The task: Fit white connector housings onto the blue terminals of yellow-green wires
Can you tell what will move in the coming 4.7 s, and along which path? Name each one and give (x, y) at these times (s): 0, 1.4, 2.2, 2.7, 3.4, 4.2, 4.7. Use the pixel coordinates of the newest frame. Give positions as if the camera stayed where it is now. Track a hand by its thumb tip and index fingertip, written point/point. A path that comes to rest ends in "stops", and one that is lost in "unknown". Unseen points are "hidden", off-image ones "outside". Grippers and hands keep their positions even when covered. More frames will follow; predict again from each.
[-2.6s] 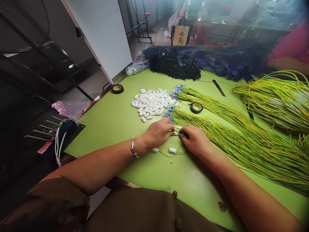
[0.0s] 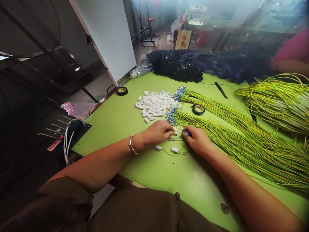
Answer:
bunch of yellow-green wires with blue terminals: (234, 150) (233, 150) (225, 147) (230, 148) (222, 144) (236, 149) (234, 148)
left hand: (173, 133)/(173, 134) (174, 134)/(174, 136) (168, 122)/(168, 120) (149, 121)/(150, 121) (143, 113)/(139, 115) (180, 126)/(178, 125) (179, 130)/(178, 126)
right hand: (183, 134)/(182, 135) (179, 138)/(179, 138) (181, 133)/(181, 133) (184, 129)/(185, 132) (183, 130)/(184, 133) (185, 130)/(185, 134) (185, 132)/(188, 138)

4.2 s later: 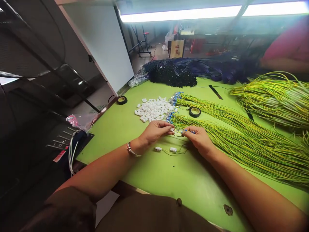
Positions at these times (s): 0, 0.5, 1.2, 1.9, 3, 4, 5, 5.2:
bunch of yellow-green wires with blue terminals: (232, 147) (229, 146) (230, 146) (231, 148) (225, 146) (224, 146) (227, 146) (227, 146)
white connector housing: (172, 130) (175, 132) (177, 133) (178, 133) (176, 152) stops
left hand: (176, 129)/(175, 128) (176, 133)/(175, 129) (179, 135)/(175, 133) (179, 134)/(176, 135) (165, 133)/(164, 131) (151, 124)/(154, 124) (175, 129)/(173, 131) (176, 131)/(173, 133)
right hand: (183, 132)/(183, 137) (182, 134)/(186, 140) (181, 135)/(186, 140) (180, 133)/(184, 137) (177, 135)/(176, 133) (182, 133)/(184, 135) (183, 137)/(184, 138) (183, 137)/(184, 139)

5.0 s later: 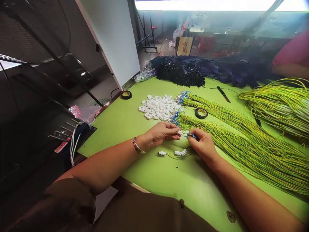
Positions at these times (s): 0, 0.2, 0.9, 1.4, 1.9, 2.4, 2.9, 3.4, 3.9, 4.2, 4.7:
white connector housing: (180, 133) (180, 134) (183, 134) (182, 135) (180, 143) (178, 153) stops
white connector housing: hidden hidden hidden hidden hidden (157, 118) (180, 131) (182, 134) (183, 134) stops
left hand: (182, 130)/(179, 131) (183, 131)/(179, 133) (185, 131)/(181, 133) (186, 132)/(182, 133) (186, 155)/(184, 154) (157, 119)/(159, 119) (183, 132)/(182, 132) (184, 136)/(184, 134) stops
right hand: (189, 138)/(190, 140) (188, 139)/(189, 141) (186, 136)/(188, 140) (184, 138)/(186, 141) (188, 131)/(189, 129) (187, 134)/(189, 136) (188, 133)/(188, 137) (186, 136)/(188, 142) stops

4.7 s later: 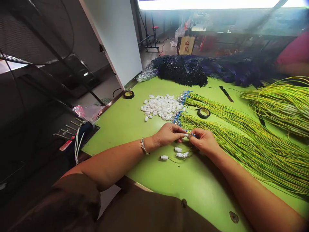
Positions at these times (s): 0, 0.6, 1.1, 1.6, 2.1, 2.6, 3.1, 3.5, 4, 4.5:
bunch of yellow-green wires with blue terminals: (239, 152) (232, 148) (241, 153) (241, 153) (239, 153) (240, 153) (239, 153) stops
white connector housing: (186, 135) (182, 157) (181, 153) stops
white connector housing: hidden hidden hidden (176, 129) (177, 132) (178, 126) (182, 132) (183, 134) stops
left hand: (187, 137)/(187, 135) (185, 153)/(186, 151) (146, 120)/(145, 119) (174, 131)/(172, 131) (178, 132)/(177, 131) (179, 126)/(181, 127) (184, 128)/(179, 134) (184, 130)/(181, 135) (184, 130)/(182, 135) (184, 132)/(181, 137)
right hand: (188, 137)/(190, 140) (189, 132)/(189, 131) (186, 133)/(189, 137) (187, 134)/(188, 137) (187, 133)/(188, 137) (188, 135)/(188, 138) (189, 136)/(189, 138) stops

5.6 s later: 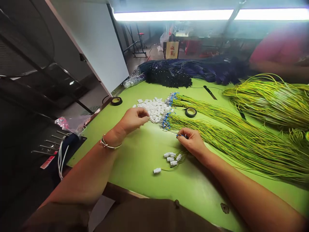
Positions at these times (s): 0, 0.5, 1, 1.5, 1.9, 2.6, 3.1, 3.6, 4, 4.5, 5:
bunch of yellow-green wires with blue terminals: (228, 148) (222, 146) (223, 146) (223, 147) (223, 147) (221, 147) (219, 145) (226, 148) (223, 146) stops
white connector housing: hidden (170, 134) (173, 135) (175, 138) (176, 136) (176, 137) (171, 150) stops
white connector housing: hidden hidden hidden hidden hidden hidden (145, 116) (158, 122) (172, 134) (174, 135) (176, 134)
left hand: (151, 120)/(150, 119) (173, 131)/(169, 132) (175, 135)/(171, 135) (177, 139)/(174, 137) (177, 135)/(173, 134) (176, 141)/(174, 141) (148, 119)/(149, 117) (158, 123)/(159, 122) (173, 134)/(172, 131) (177, 133)/(172, 134) (177, 133)/(173, 133)
right hand: (179, 137)/(179, 139) (178, 139)/(177, 142) (178, 139)/(177, 143) (179, 140)/(180, 145) (180, 139)/(179, 140) (178, 134)/(177, 136) (178, 136)/(177, 133) (181, 138)/(181, 139) stops

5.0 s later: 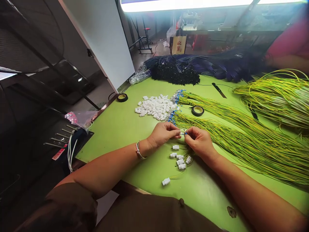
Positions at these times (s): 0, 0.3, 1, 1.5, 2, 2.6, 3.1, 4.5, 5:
bunch of yellow-green wires with blue terminals: (234, 148) (233, 148) (228, 146) (234, 148) (233, 148) (234, 147) (239, 151) (228, 144) (234, 150)
white connector housing: (182, 133) (181, 134) (178, 144) (178, 144) (178, 144) (178, 144) hidden hidden hidden
white connector housing: hidden hidden (158, 118) (172, 128) (177, 133) (182, 134) (182, 135) hidden hidden
left hand: (183, 132)/(179, 132) (183, 132)/(180, 133) (158, 120)/(161, 118) (173, 124)/(175, 126) (180, 127)/(177, 133) (185, 134)/(181, 135) (184, 136)/(181, 138) (162, 124)/(161, 129) (172, 135)/(171, 135)
right hand: (185, 136)/(186, 138) (184, 136)/(185, 139) (184, 134)/(183, 133) (185, 135)/(185, 137) (186, 138)/(185, 138) (187, 137)/(186, 139) (185, 138)/(184, 141) (184, 133)/(185, 134) (181, 137)/(180, 132)

